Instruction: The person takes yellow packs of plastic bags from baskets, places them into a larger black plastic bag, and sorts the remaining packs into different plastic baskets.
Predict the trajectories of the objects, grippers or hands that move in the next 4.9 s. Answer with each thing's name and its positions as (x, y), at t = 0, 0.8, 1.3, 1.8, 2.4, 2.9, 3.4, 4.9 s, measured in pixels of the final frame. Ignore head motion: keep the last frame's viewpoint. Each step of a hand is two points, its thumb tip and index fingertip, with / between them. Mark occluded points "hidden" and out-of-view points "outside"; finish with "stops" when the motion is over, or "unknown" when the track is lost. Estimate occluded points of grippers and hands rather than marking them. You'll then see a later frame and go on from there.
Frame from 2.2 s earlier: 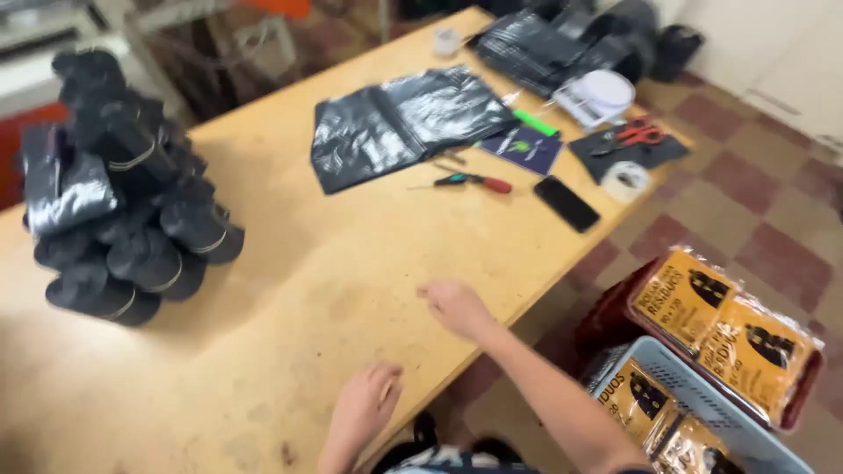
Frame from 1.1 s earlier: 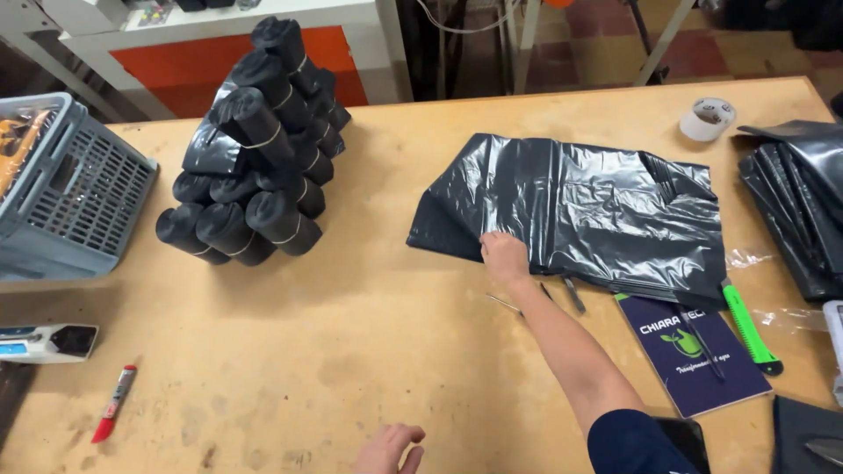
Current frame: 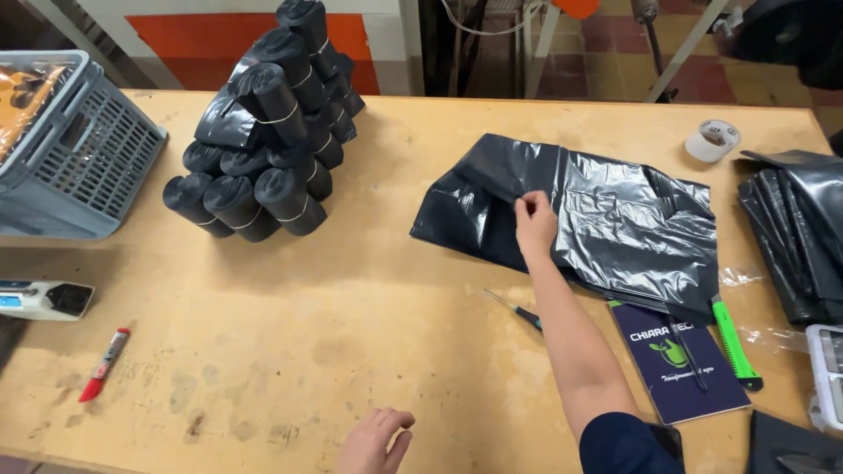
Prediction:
large black plastic bag: (553, 211) (306, 393) (166, 427) (181, 455) outside outside outside outside
left hand: (409, 431)/(410, 424) (190, 466)/(211, 431) (184, 456)/(180, 432) (275, 452)/(275, 449) (169, 473)/(167, 464) outside outside outside
right hand: (521, 200)/(522, 202) (316, 437)/(311, 393) (308, 429)/(299, 409) (319, 349)/(340, 345) outside/(197, 446) outside (193, 451)/(194, 433) outside/(295, 433)

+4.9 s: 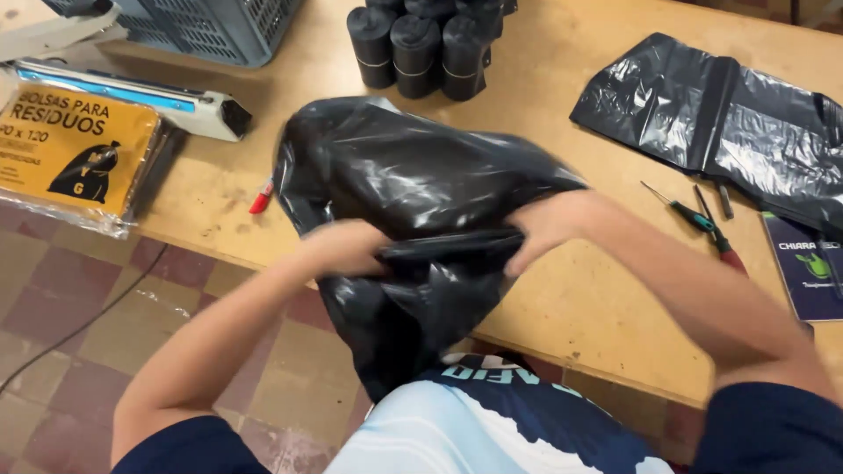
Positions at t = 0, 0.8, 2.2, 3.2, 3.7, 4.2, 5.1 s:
large black plastic bag: (415, 217) (447, 276) (523, 239) (572, 225) (535, 240) (492, 204) (611, 305)
left hand: (388, 273)/(388, 258) (299, 140)/(305, 138) (492, 294)/(461, 281) (554, 246)/(543, 243) (493, 266)/(487, 220) (425, 230)/(433, 185) outside
right hand: (502, 279)/(520, 249) (603, 349)/(576, 312) (583, 295)/(575, 271) (616, 260)/(608, 255) (566, 288)/(570, 226) (530, 275)/(555, 244) outside

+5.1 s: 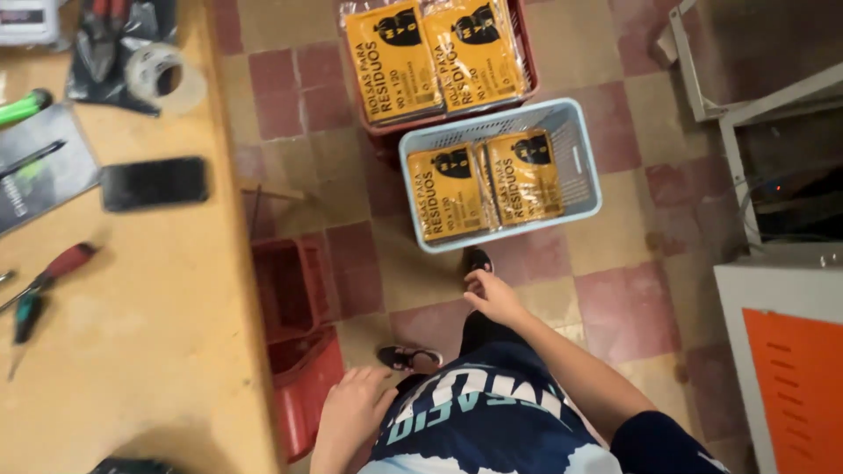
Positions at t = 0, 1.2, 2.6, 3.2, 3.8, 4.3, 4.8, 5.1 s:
light blue plastic basket: (501, 174) (501, 189) (451, 25) (458, 32) (463, 35) (456, 32) (448, 24) (442, 12)
stack of yellow bag packs: (444, 192) (448, 189) (396, 55) (394, 60) (383, 50) (383, 48) (372, 44) (372, 9)
left hand: (392, 391)/(388, 377) (414, 212)/(403, 217) (361, 79)/(330, 72) (414, 217)/(406, 217) (367, 138)/(344, 122) (365, 138)/(342, 114) (368, 130)/(340, 105) (386, 114)/(364, 110)
right hand: (465, 294)/(467, 281) (578, 176)/(588, 175) (561, 21)/(570, 14) (425, 64)/(442, 58) (390, 7)/(424, 13) (370, 42)/(382, 40) (374, 18)/(396, 39) outside/(426, 19)

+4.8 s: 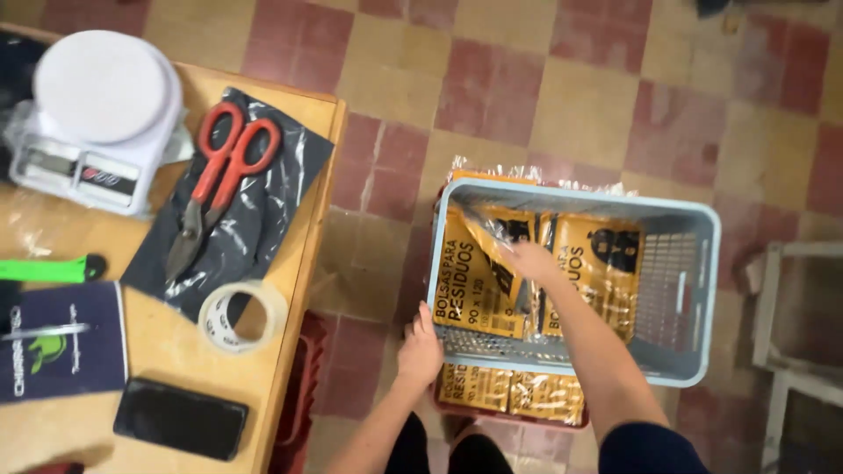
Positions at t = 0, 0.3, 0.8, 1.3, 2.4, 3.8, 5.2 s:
stack of yellow bag packs: (485, 270) (512, 308) outside outside outside outside hidden
yellow pack of bags: hidden hidden hidden hidden hidden (458, 348) (480, 265)
left hand: (440, 344)/(421, 305) (471, 372)/(447, 343) outside outside outside outside (385, 395)/(388, 393)
right hand: (498, 245)/(510, 259) (554, 320)/(567, 341) outside outside outside (416, 410)/(417, 399) (494, 240)/(504, 255)

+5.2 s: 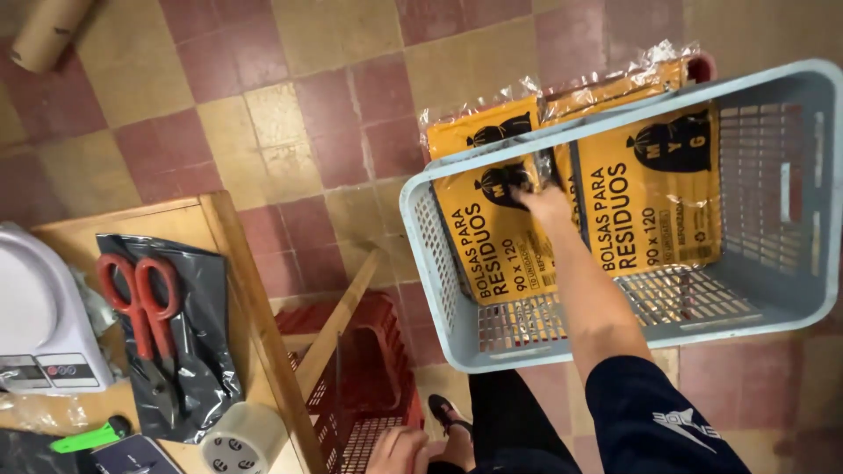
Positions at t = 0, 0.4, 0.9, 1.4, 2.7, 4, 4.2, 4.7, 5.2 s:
yellow pack of bags: (501, 230) (497, 256) outside outside outside outside outside outside outside
left hand: (422, 448)/(425, 444) (416, 469)/(417, 464) outside outside outside outside outside outside outside
right hand: (510, 191)/(530, 199) (510, 244)/(523, 226) outside outside outside outside outside outside outside

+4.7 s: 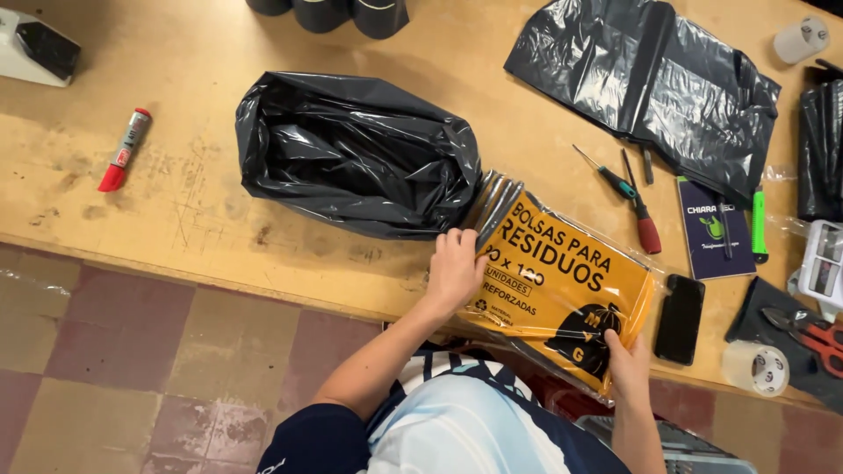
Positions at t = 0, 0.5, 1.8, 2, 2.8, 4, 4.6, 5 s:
large black plastic bag: (358, 155) (358, 155) (358, 155) (358, 155) (358, 155) (327, 166) (354, 142) (335, 152)
stack of yellow bag packs: (547, 279) (548, 280) (557, 310) (553, 284) (389, 157) (432, 221) (449, 210) (406, 182)
yellow pack of bags: (560, 279) (557, 280) (563, 308) (558, 283) (384, 151) (429, 218) (447, 205) (404, 179)
left hand: (484, 255)/(475, 244) (491, 250)/(477, 227) (504, 310)/(483, 287) (501, 306)/(466, 273) (319, 195)/(290, 166) (433, 113)/(441, 98) (399, 216)/(388, 211) (338, 297)/(335, 261)
right hand: (609, 330)/(616, 321) (604, 327)/(614, 320) (612, 328)/(591, 324) (608, 293)/(590, 288) (429, 175)/(438, 176) (443, 228)/(459, 212) (445, 211)/(444, 204) (408, 173)/(411, 163)

